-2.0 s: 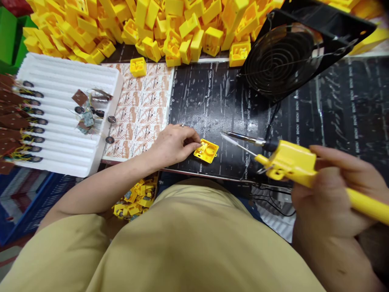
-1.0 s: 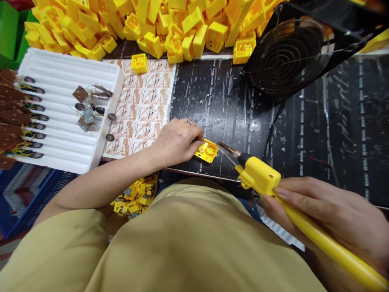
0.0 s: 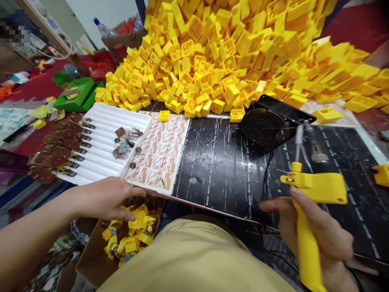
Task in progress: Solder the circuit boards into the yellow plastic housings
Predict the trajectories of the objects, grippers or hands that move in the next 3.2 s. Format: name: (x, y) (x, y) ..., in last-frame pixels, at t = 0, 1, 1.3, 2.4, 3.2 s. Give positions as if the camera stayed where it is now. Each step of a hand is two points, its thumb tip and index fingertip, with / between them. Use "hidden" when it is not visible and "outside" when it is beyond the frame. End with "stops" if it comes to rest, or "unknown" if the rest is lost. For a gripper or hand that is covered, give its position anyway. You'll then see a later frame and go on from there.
yellow soldering gun: (306, 203) (302, 181) (284, 179) (236, 174) (225, 177)
bunch of yellow plastic housings: hidden (193, 128) (191, 143) (175, 140) (175, 140)
left hand: (135, 211)/(146, 201) (201, 121)/(198, 110) (190, 146)/(192, 140) (198, 190)/(199, 166) (173, 180)/(181, 172)
right hand: (268, 197)/(288, 188) (276, 175)/(274, 173) (258, 181)/(259, 174) (217, 190)/(223, 176) (210, 200)/(208, 181)

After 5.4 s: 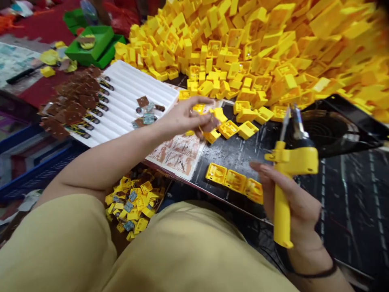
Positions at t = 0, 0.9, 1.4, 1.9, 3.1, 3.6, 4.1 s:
yellow soldering gun: (286, 172) (283, 171) (276, 179) hidden (270, 214) (284, 215) (289, 208)
small circuit board with wires: hidden (239, 173) (203, 171) hidden hidden hidden hidden
left hand: (210, 116)/(213, 106) (236, 170)/(235, 164) (229, 164)/(223, 165) (208, 166)/(209, 166) (210, 171)/(204, 173) (211, 170)/(203, 173) (209, 164)/(209, 165)
right hand: (256, 181)/(260, 168) (247, 183)/(262, 171) (236, 192)/(244, 181) unknown

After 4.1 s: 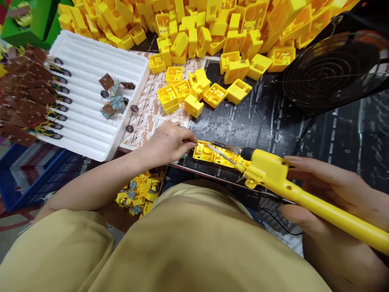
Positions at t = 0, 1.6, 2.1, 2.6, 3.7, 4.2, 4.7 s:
yellow soldering gun: (278, 180) hidden hidden (292, 153) hidden hidden (286, 204)
small circuit board with wires: (128, 85) (128, 85) (123, 78) (216, 133) hidden hidden hidden
left hand: (192, 143)/(193, 144) (192, 145)/(193, 148) (125, 77)/(125, 78) (225, 122)/(228, 115) (211, 153)/(209, 154) (210, 154)/(208, 158) (212, 153)/(211, 156)

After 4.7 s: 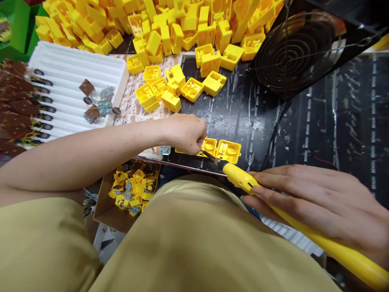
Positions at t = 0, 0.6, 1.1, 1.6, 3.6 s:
yellow soldering gun: (252, 187) (268, 185) (270, 185) hidden (255, 139)
yellow plastic housing: (208, 148) (208, 148) (207, 148) (205, 147) (189, 145)
left hand: (193, 147)/(192, 150) (193, 147)/(192, 149) (193, 145)/(188, 149) (193, 141)/(193, 142) (67, 18)/(103, 51)
right hand: (249, 200)/(251, 197) (265, 194)/(272, 195) (271, 194)/(271, 191) unknown

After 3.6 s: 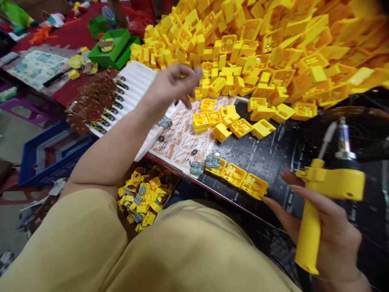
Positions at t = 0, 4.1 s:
yellow soldering gun: (317, 195) (345, 257)
yellow plastic housing: (255, 187) (240, 182)
left hand: (205, 68)/(196, 83) (245, 180)/(240, 180)
right hand: (263, 200)/(292, 181) (346, 271)/(345, 272)

